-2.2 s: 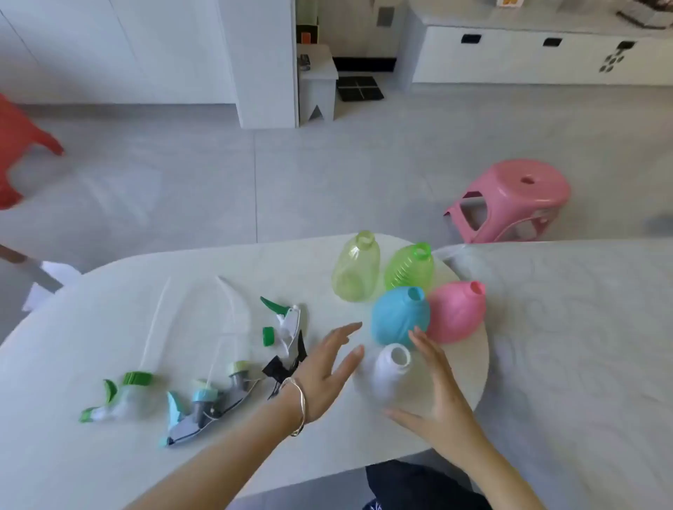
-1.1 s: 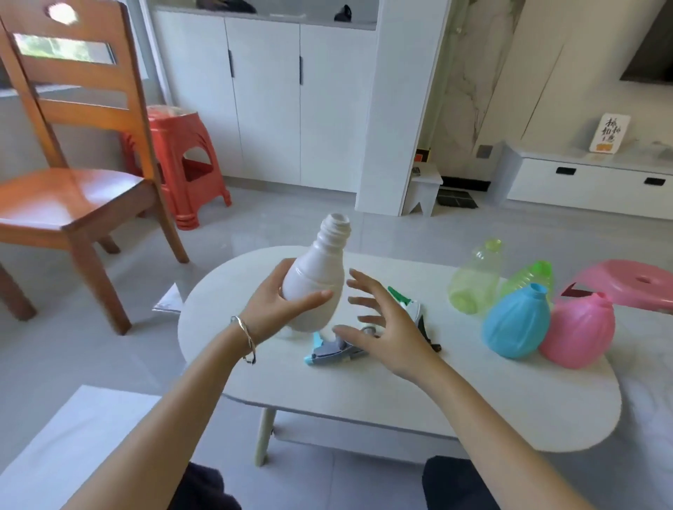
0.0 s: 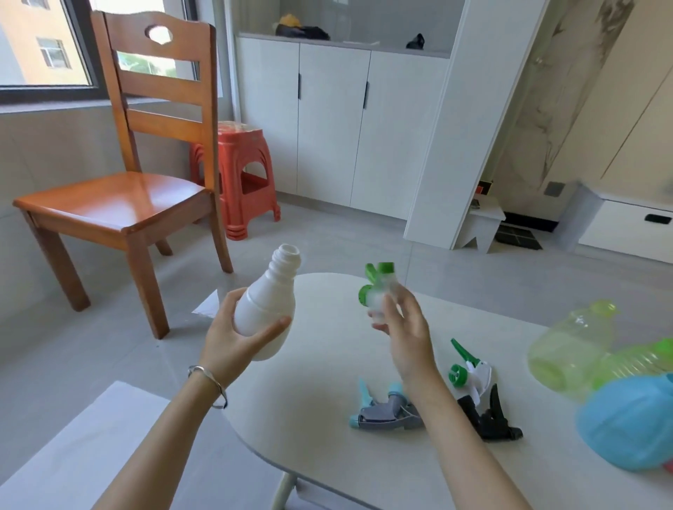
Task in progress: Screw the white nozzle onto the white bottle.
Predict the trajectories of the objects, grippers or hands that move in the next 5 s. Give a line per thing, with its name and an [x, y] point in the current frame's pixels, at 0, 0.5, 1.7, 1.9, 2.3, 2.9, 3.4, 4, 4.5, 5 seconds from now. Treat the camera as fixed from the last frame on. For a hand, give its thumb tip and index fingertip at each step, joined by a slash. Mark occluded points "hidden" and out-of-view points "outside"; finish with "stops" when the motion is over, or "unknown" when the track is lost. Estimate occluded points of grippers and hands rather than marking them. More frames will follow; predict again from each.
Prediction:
white plastic bottle: [266, 307] [309, 313] [344, 330] [342, 323] [341, 321] [344, 325] [350, 323] [349, 319] [350, 317] [335, 303]
white spray nozzle with green collar and tip: [379, 291] [490, 299] [441, 294] [442, 290] [441, 292] [442, 296] [446, 298] [447, 293] [446, 292] [412, 248]
left hand: [289, 323]/[264, 293] [323, 337]/[293, 301] [352, 344]/[310, 286] [317, 295]/[326, 305] [322, 301]/[322, 303] [314, 302]/[329, 305] [342, 334]/[322, 298] [332, 316]/[326, 294] [329, 322]/[323, 286] [302, 292]/[319, 300]
right hand: [382, 295]/[380, 283] [484, 296]/[482, 294] [416, 314]/[414, 296] [420, 307]/[414, 299] [417, 304]/[413, 303] [416, 304]/[413, 303] [419, 302]/[420, 305] [419, 301]/[419, 301] [418, 299]/[419, 300] [325, 316]/[341, 283]

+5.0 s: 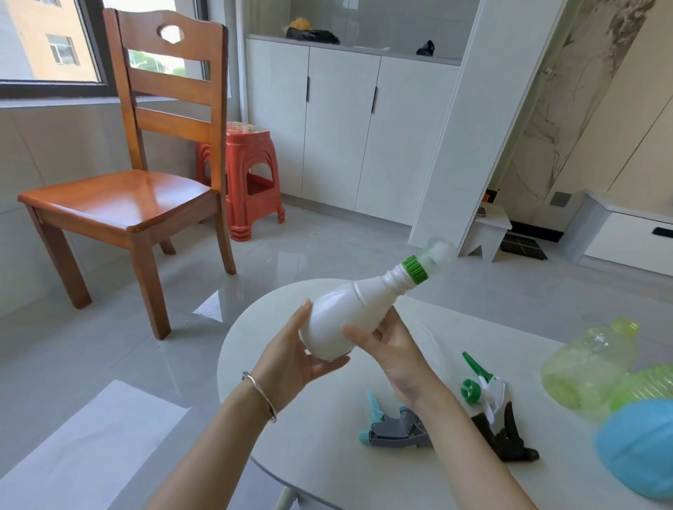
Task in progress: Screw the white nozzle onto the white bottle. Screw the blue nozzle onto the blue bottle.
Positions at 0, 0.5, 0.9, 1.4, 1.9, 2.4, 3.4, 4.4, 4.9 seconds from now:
white plastic bottle: [349, 313] [307, 271] [296, 279] stops
white spray nozzle with green collar and tip: [431, 259] [338, 210] [309, 217] stops
blue plastic bottle: [638, 446] [638, 446] [638, 446] [638, 446] [638, 446] [638, 446] [548, 388] [331, 343] [315, 336]
blue and gray spray nozzle: [389, 428] [389, 428] [389, 428] [389, 428] [389, 428] [389, 428] [389, 428] [392, 432] [404, 402]
left hand: [315, 301]/[331, 309] [257, 297]/[242, 282] [260, 306]/[239, 285] [263, 303]/[243, 285] [343, 308]/[331, 286] [498, 389]/[483, 351] [564, 452]/[520, 355] [345, 385]/[315, 314] [326, 376]/[297, 310]
right hand: [340, 327]/[355, 292] [293, 283]/[314, 252] [283, 290]/[304, 259] [285, 291]/[305, 259] [391, 311]/[409, 275] [604, 395]/[650, 355] [560, 396]/[596, 361] [379, 460]/[377, 397] [386, 414]/[383, 383]

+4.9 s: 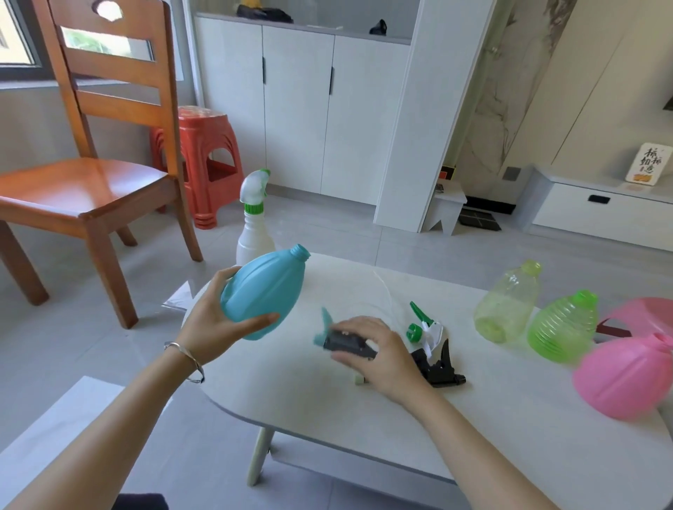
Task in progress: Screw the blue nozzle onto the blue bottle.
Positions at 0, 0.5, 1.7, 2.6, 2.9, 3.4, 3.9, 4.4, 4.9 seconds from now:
blue plastic bottle: [265, 291] [296, 299] [337, 328] [334, 309] [334, 315] [342, 308] [345, 300] [333, 298] [330, 299]
blue and gray spray nozzle: [346, 341] [454, 274] [413, 292] [412, 281] [409, 283] [417, 280] [418, 277] [408, 273] [399, 262]
left hand: [274, 320]/[249, 271] [303, 325]/[283, 278] [337, 355]/[328, 297] [327, 300]/[324, 287] [329, 296]/[330, 295] [331, 300]/[330, 286] [330, 294]/[323, 274] [323, 307]/[317, 272] [317, 286]/[326, 281]
right hand: [331, 352]/[327, 327] [471, 268]/[450, 254] [387, 308]/[393, 288] [385, 298]/[391, 287] [381, 301]/[389, 291] [394, 293]/[397, 283] [397, 290]/[398, 282] [387, 289]/[388, 278] [378, 275]/[371, 268]

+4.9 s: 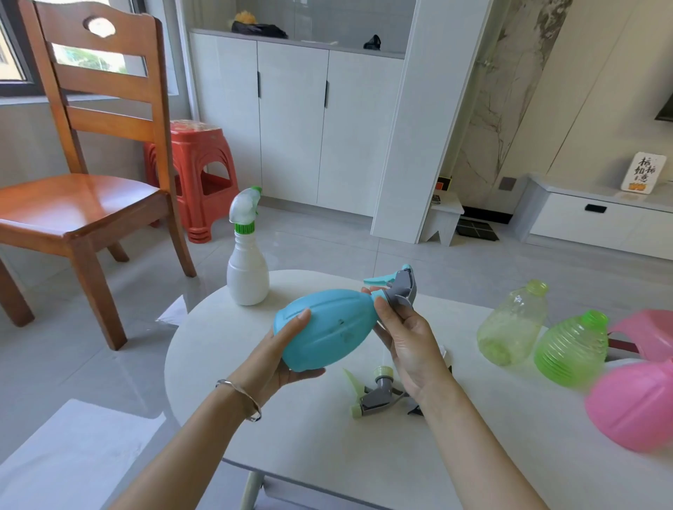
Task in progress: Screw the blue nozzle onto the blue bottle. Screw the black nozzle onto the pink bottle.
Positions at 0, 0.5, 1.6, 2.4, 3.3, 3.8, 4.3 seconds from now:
blue plastic bottle: [325, 328] [309, 312] [294, 280] stops
blue and gray spray nozzle: [399, 287] [386, 281] [311, 227] [299, 229] stops
pink plastic bottle: [633, 406] [633, 406] [633, 406] [633, 406] [633, 406] [655, 402] [628, 395]
left hand: [310, 315]/[320, 307] [299, 316]/[293, 287] [244, 305]/[225, 285] [244, 307]/[226, 291] [394, 334]/[382, 324] [466, 378]/[453, 357] [490, 396]/[476, 367]
right hand: [376, 301]/[368, 293] [362, 289]/[354, 284] [282, 289]/[304, 253] [281, 291]/[296, 253] [452, 334]/[470, 292] [605, 390]/outside [593, 384]/[642, 366]

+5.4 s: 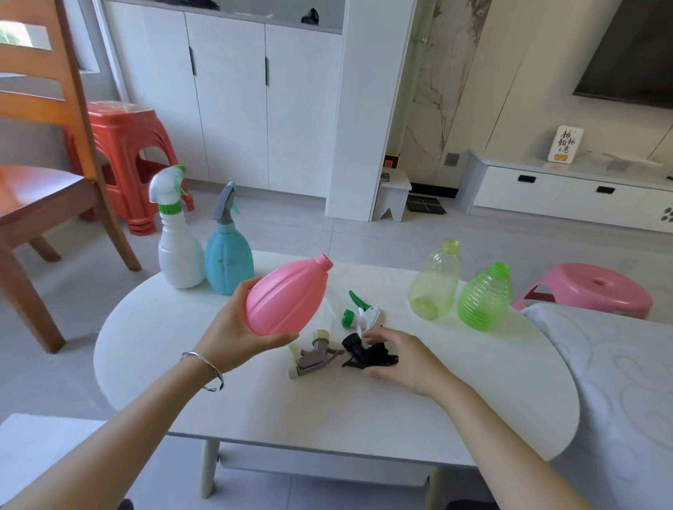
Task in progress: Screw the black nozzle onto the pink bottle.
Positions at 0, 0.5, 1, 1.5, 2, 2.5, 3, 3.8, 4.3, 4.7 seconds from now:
pink plastic bottle: [287, 299] [275, 290] [275, 297] [306, 327] [295, 328] [298, 306] [301, 301] [295, 298] [285, 306] [271, 299]
black spray nozzle: [369, 354] [370, 309] [420, 296] [390, 311] [383, 312] [379, 306] [377, 304] [372, 303] [362, 308] [350, 303]
left hand: [296, 338]/[271, 280] [286, 328]/[258, 272] [284, 336]/[260, 282] [298, 367]/[296, 297] [276, 325]/[287, 318] [284, 308]/[286, 278] [289, 300]/[290, 282] [280, 306]/[279, 268] [273, 292]/[279, 285] [260, 297]/[257, 272]
right hand: [361, 373]/[360, 336] [372, 312]/[367, 295] [415, 285]/[410, 285] [377, 305]/[369, 299] [363, 312]/[354, 298] [354, 304]/[354, 292] [353, 299]/[353, 291] [351, 299]/[349, 292] [334, 306]/[337, 297] [327, 301]/[326, 301]

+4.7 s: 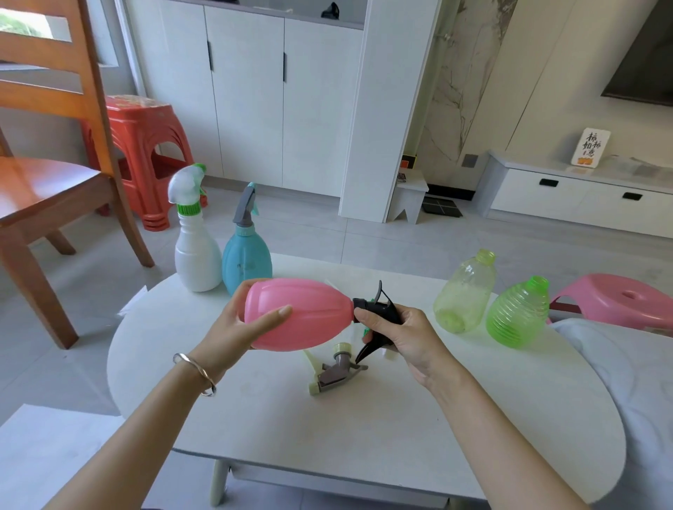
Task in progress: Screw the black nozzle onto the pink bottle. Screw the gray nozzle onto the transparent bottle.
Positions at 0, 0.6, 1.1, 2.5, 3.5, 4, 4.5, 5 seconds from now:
pink plastic bottle: [298, 313] [256, 308] [157, 266] [154, 296] stops
black spray nozzle: [379, 318] [315, 243] [167, 180] [141, 226] stops
smooth transparent yellow-green bottle: [465, 293] [465, 293] [465, 293] [465, 293] [465, 293] [463, 293] [365, 301] [264, 313]
left hand: [287, 311]/[281, 281] [258, 328]/[255, 282] [159, 277]/[136, 243] [168, 300]/[104, 264] [376, 334]/[350, 281] [392, 334]/[362, 281] [379, 343]/[342, 268] [276, 355]/[254, 296]
right hand: [357, 317]/[354, 315] [324, 269]/[349, 245] [187, 264]/[189, 247] [205, 281]/[201, 273] [458, 275]/[504, 254] [453, 282]/[486, 268] [373, 300]/[383, 274] [332, 387]/[326, 347]

